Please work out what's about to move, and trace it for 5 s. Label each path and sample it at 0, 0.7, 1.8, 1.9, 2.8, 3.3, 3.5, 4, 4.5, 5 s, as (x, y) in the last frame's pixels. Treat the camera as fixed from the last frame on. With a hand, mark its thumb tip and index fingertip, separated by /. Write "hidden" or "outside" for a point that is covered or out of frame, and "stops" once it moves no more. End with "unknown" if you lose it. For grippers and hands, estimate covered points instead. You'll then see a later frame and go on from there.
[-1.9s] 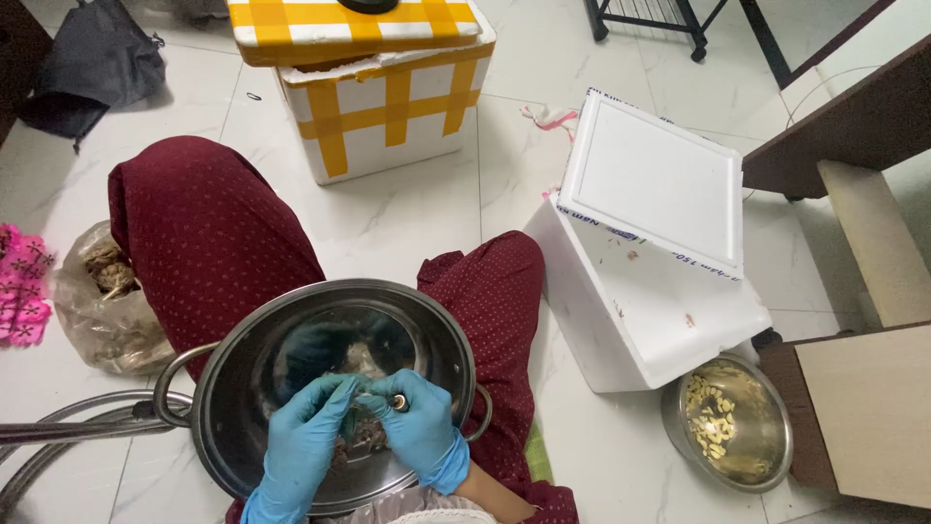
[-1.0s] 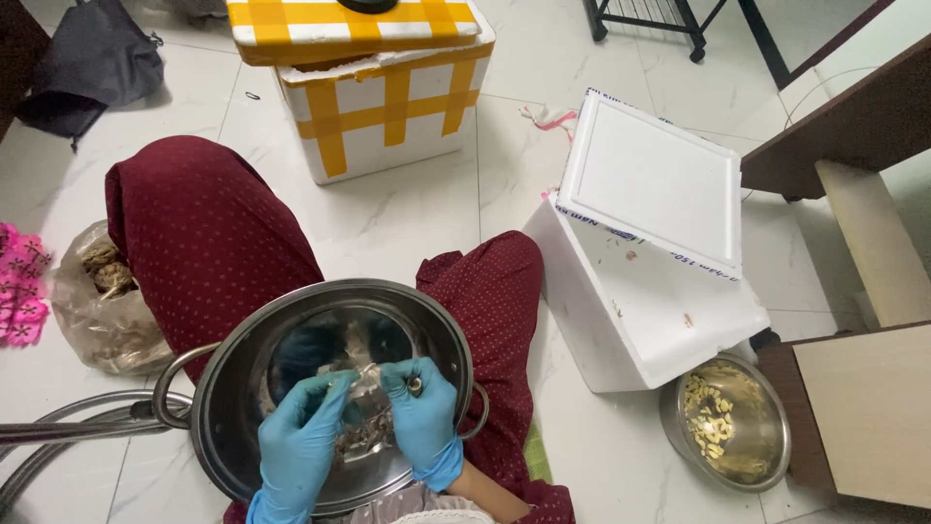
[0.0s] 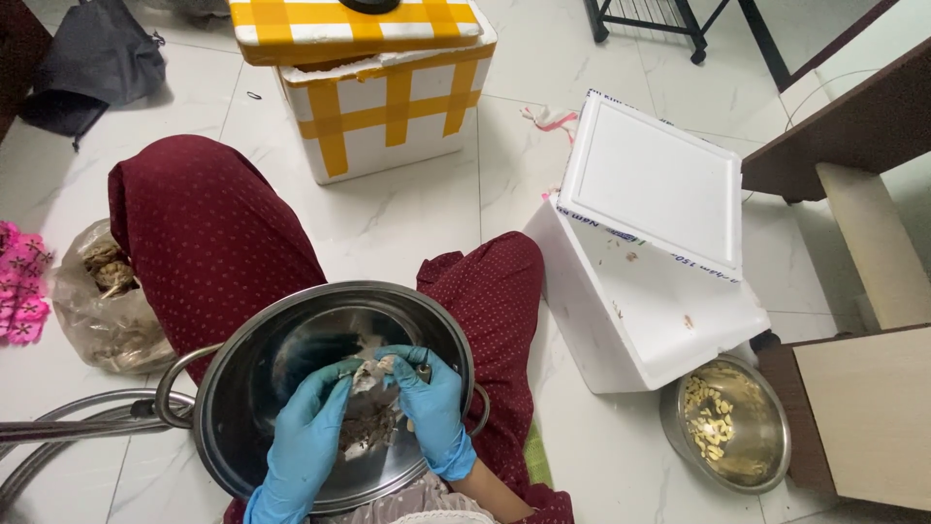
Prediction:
small wooden-handled knife: (422, 374) (422, 367) (397, 391) (396, 390) (382, 407) (393, 386) (398, 378) (396, 346) (353, 397) (345, 399)
garlic clove: (367, 374) (338, 382) (359, 393) (361, 387) (348, 397) (359, 387) (346, 380) (318, 374) (327, 382) (325, 388)
left hand: (348, 382)/(356, 365) (333, 388)/(338, 361) (365, 396)/(362, 401) (359, 398)/(365, 401) (352, 399)/(367, 393) (357, 402)/(370, 356) (352, 384)/(358, 371) (311, 366)/(322, 352) (314, 374)/(326, 363) (316, 373)/(323, 363)
right hand: (391, 359)/(389, 352) (392, 354)/(390, 347) (365, 393)/(367, 397) (369, 389)/(367, 396) (347, 416)/(345, 410) (367, 381)/(361, 389) (370, 374)/(368, 378) (393, 355)/(394, 323) (347, 407)/(338, 372) (346, 412)/(334, 376)

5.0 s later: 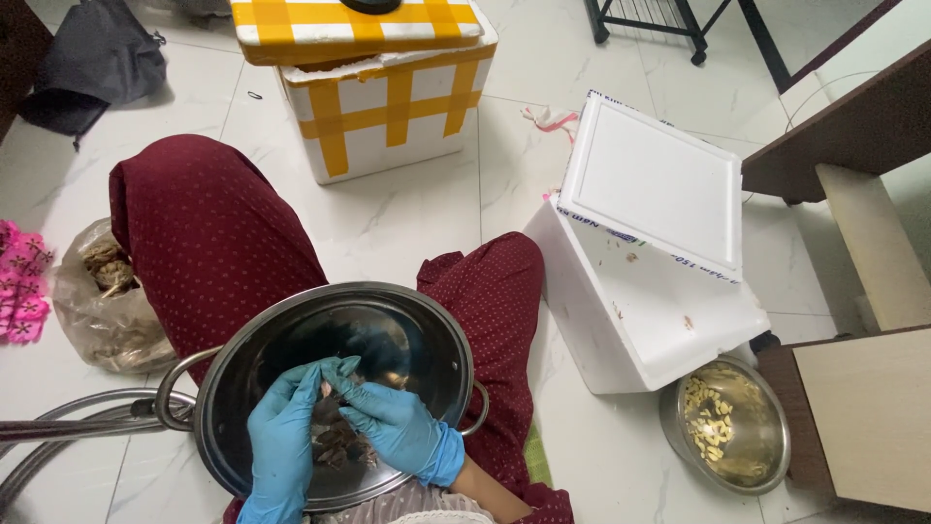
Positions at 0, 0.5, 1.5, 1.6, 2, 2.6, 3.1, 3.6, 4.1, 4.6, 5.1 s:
small wooden-handled knife: (346, 400) (345, 402) (354, 396) (354, 396) (370, 385) (348, 396) (390, 373) (345, 406) (344, 406) (344, 408) (357, 417)
left hand: (317, 374)/(323, 364) (319, 372)/(331, 363) (318, 375)/(329, 364) (316, 374)/(331, 361) (330, 379)/(345, 367) (321, 381)/(335, 383) (325, 395)/(330, 394) (319, 393)/(324, 385) (323, 393)/(327, 386) (324, 394)/(325, 394) (325, 393)/(331, 393)
right hand: (346, 413)/(335, 377) (347, 413)/(335, 382) (356, 396)/(335, 368) (357, 395)/(336, 365) (372, 382)/(356, 346) (350, 406)/(338, 376) (389, 369)/(381, 384) (352, 424)/(336, 383) (355, 420)/(334, 385) (351, 416)/(329, 380) (357, 403)/(352, 420)

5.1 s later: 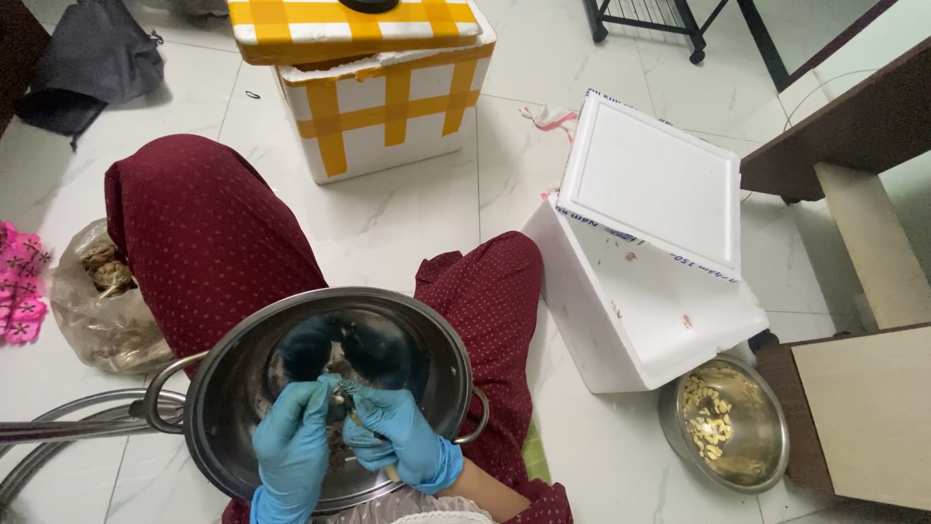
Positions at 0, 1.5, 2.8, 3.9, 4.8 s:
small wooden-handled knife: (355, 416) (352, 403) (361, 397) (342, 404) (343, 403)
left hand: (323, 393)/(329, 392) (327, 389)/(337, 419) (313, 392)/(323, 398) (321, 388)/(326, 392) (325, 388)/(326, 383)
right hand: (355, 403)/(349, 419) (353, 406)/(338, 377) (363, 395)/(353, 362) (347, 414)/(328, 378) (348, 408)/(330, 377)

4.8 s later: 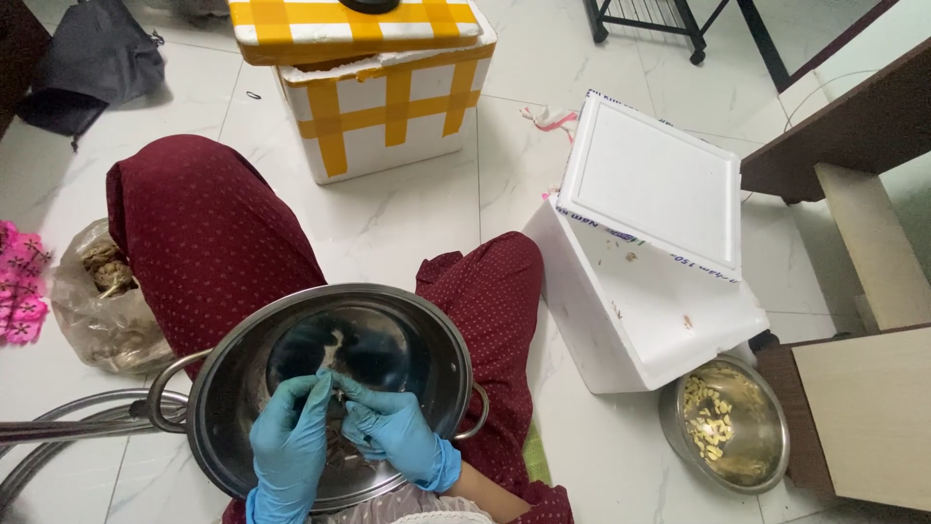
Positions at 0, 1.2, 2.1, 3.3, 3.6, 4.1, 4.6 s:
small wooden-handled knife: (343, 403) (344, 403) (359, 417) (347, 408) (359, 419) (348, 413) (347, 408)

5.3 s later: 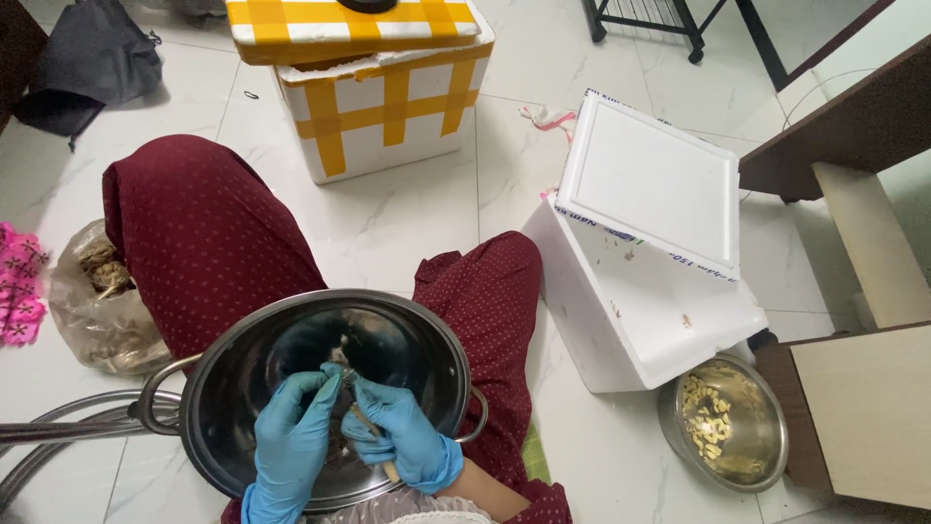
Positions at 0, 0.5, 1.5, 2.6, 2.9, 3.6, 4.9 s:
small wooden-handled knife: (359, 413) (353, 415) (361, 412) (349, 406) (359, 410) (369, 399) (445, 413)
left hand: (335, 386)/(335, 385) (328, 382)/(333, 383) (339, 392)/(336, 379) (327, 386)/(337, 389) (336, 395)/(340, 395) (320, 373)/(321, 379) (367, 408)/(366, 383)
right hand: (353, 392)/(351, 410) (351, 408)/(328, 374) (359, 396)/(357, 412) (350, 409)/(331, 375) (357, 392)/(329, 377) (367, 375)/(364, 404) (437, 394)/(445, 402)

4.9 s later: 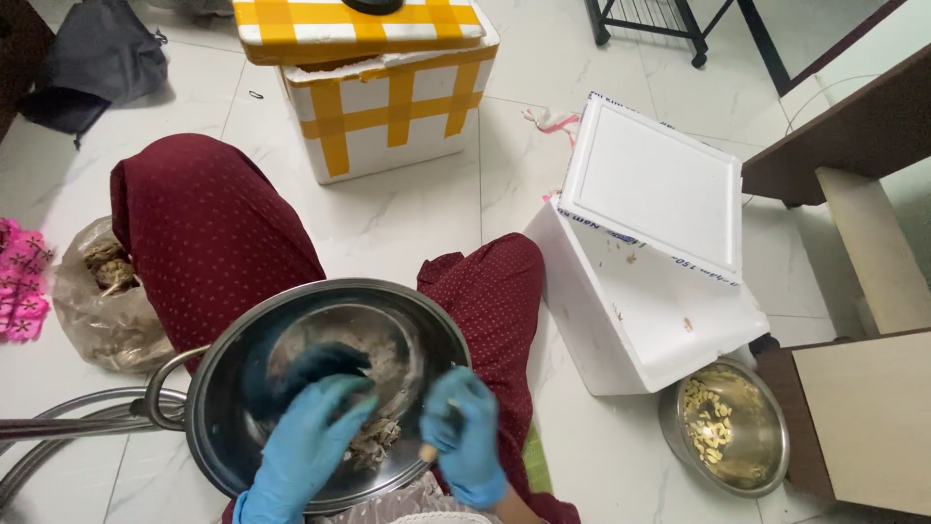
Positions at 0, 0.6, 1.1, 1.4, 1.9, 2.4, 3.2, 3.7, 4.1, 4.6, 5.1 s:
small wooden-handled knife: (448, 415) (715, 391) (749, 400) (739, 360) (702, 340) (672, 338) (372, 388) (380, 389) (381, 386) (341, 400) (343, 398)
garlic clove: hidden hidden hidden hidden hidden hidden (329, 384) (351, 382) (354, 383) (328, 388) (329, 391)
left hand: (370, 409)/(369, 384) (371, 408)/(374, 400) (356, 393)/(356, 382) (343, 419)/(374, 387) (375, 430)/(373, 420) (374, 418)/(370, 402) (325, 390)/(311, 363) (342, 393)/(337, 379) (347, 396)/(348, 396) (315, 383)/(325, 396) (318, 390)/(327, 400)
right hand: (440, 395)/(447, 403) (699, 376)/(684, 388) (746, 386)/(754, 391) (736, 344)/(734, 340) (696, 325)/(706, 313) (663, 322)/(668, 299) (349, 380)/(349, 416) (352, 390)/(349, 408) (354, 382)/(354, 403) (340, 410)/(327, 366) (343, 406)/(322, 371)

